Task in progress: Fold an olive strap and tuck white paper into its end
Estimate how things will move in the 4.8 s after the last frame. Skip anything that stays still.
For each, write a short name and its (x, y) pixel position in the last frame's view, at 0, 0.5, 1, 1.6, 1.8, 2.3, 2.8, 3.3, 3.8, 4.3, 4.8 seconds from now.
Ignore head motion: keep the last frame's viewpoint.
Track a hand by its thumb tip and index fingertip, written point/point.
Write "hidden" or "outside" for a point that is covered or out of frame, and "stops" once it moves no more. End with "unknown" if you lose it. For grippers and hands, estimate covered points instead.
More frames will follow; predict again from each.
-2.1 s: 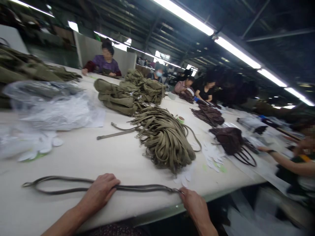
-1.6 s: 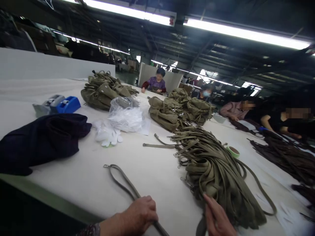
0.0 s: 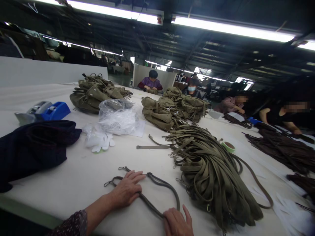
olive strap with metal clasps: (148, 195) (146, 191) (147, 194) (144, 194) (144, 194) (147, 198) (142, 197) (133, 193) (126, 190) (129, 189) (130, 189)
left hand: (136, 194)/(139, 195) (135, 189)/(137, 190) (133, 190)/(136, 191) (140, 197)/(150, 183) (146, 195)/(150, 194) (147, 195)/(149, 196) (138, 189)/(147, 184) (127, 185)/(130, 186) (124, 180)/(128, 184) (127, 186)/(132, 185) (128, 189)/(132, 186)
right hand: (170, 218)/(164, 217) (172, 211)/(173, 214) (176, 214)/(178, 218) (177, 215)/(173, 212) (176, 220)/(173, 217) (167, 211)/(158, 206) (149, 203)/(150, 207) (143, 196)/(143, 199) (137, 191)/(138, 189) (138, 192)/(138, 190) (142, 192)/(141, 191)

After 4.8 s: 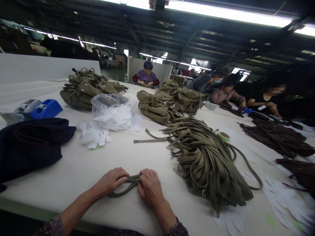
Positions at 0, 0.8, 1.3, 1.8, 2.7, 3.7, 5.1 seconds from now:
olive strap with metal clasps: (128, 182) hidden hidden (135, 178) (138, 177) (140, 186) (135, 187)
white paper strip: (221, 218) (221, 218) (221, 218) (222, 220) hidden (143, 195) (139, 189)
right hand: (139, 183)/(139, 182) (143, 186)/(141, 182) (220, 222)/(213, 211) (231, 216)/(224, 215) unknown

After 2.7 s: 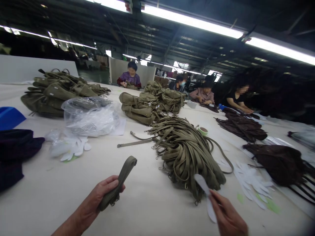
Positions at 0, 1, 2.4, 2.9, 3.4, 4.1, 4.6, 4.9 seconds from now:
olive strap with metal clasps: (118, 183) (123, 192) (118, 194) (118, 193) (118, 194) (120, 196) (123, 196) (123, 197)
white paper strip: hidden (126, 201) (123, 195) (122, 193) (121, 193) (124, 195) (124, 197) (124, 199)
left hand: (119, 180)/(122, 182) (118, 197)/(124, 188) (117, 197)/(121, 185) (117, 197)/(122, 183) (118, 197)/(122, 184) (118, 199)/(124, 187) (119, 198)/(125, 189) (119, 199)/(126, 190)

